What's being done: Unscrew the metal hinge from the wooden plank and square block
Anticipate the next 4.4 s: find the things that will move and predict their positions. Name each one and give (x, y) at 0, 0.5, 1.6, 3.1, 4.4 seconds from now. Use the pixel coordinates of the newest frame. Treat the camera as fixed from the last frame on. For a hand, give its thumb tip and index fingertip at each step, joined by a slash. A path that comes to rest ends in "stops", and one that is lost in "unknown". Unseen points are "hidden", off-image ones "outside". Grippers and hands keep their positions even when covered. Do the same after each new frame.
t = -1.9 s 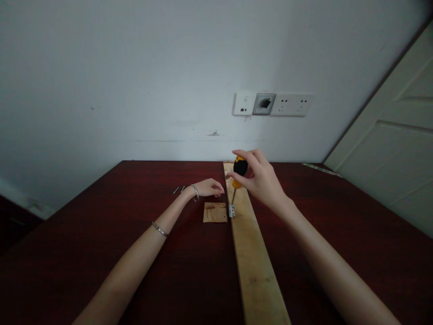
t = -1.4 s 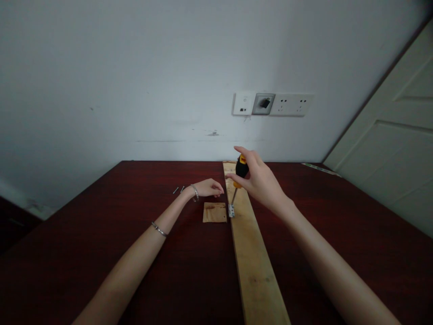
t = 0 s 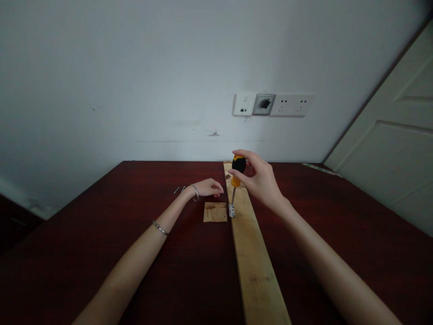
right hand: (234, 171)/(233, 154) (240, 170)/(238, 150) stops

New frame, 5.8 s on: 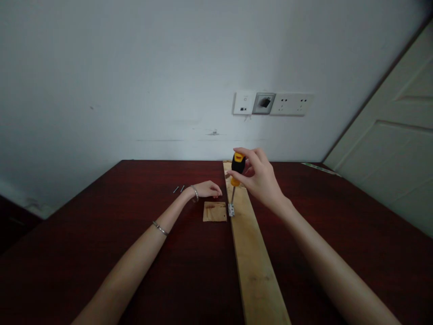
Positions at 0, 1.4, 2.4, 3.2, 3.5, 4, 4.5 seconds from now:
yellow and black screwdriver: (236, 175) (238, 175) (237, 175) (235, 174) (236, 175) (237, 174) (244, 167)
right hand: (232, 172)/(234, 151) (238, 172)/(238, 145) (236, 171)/(238, 145) (233, 173)/(233, 148) (235, 172)/(234, 147) (234, 171)/(234, 148) (244, 164)/(247, 139)

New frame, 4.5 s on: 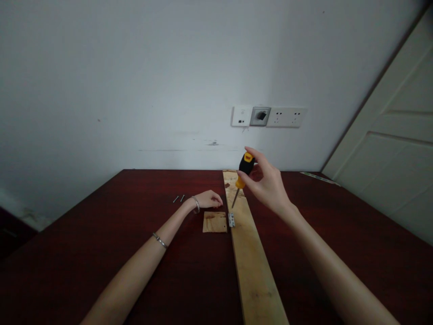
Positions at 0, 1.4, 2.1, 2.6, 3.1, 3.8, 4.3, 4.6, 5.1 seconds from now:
yellow and black screwdriver: (242, 177) (254, 171) (255, 170) (255, 171) (255, 172) (253, 173) (246, 180) (241, 184) (239, 187)
left hand: (219, 206)/(222, 207) (232, 218)/(233, 216) stops
right hand: (242, 173)/(244, 150) (254, 168)/(259, 142) (255, 168)/(259, 143) (254, 168)/(259, 144) (254, 169)/(258, 144) (253, 170)/(256, 145) (244, 175)/(246, 154) (239, 181)/(239, 161) (238, 186)/(236, 168)

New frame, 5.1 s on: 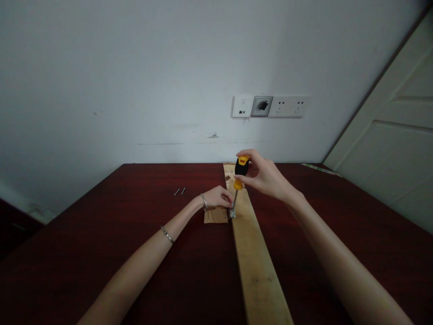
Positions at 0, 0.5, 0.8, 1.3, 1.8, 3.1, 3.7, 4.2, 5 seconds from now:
small metal screw: (232, 206) (231, 203) (209, 186) (159, 193) hidden (161, 192) stops
left hand: (234, 210)/(233, 206) (233, 205)/(233, 202) (208, 186)/(209, 185) (161, 192)/(160, 191) unknown

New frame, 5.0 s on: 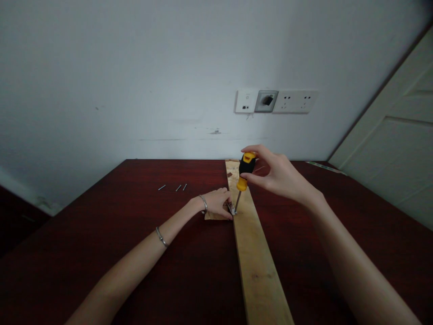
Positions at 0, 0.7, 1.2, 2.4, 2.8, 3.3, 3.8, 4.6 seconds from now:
right hand: (246, 176)/(241, 154) (239, 177)/(240, 159) (236, 178)/(240, 158) (235, 177)/(238, 161) (237, 176)/(234, 159) (237, 175)/(235, 161) (241, 173)/(239, 158) (237, 176)/(242, 160)

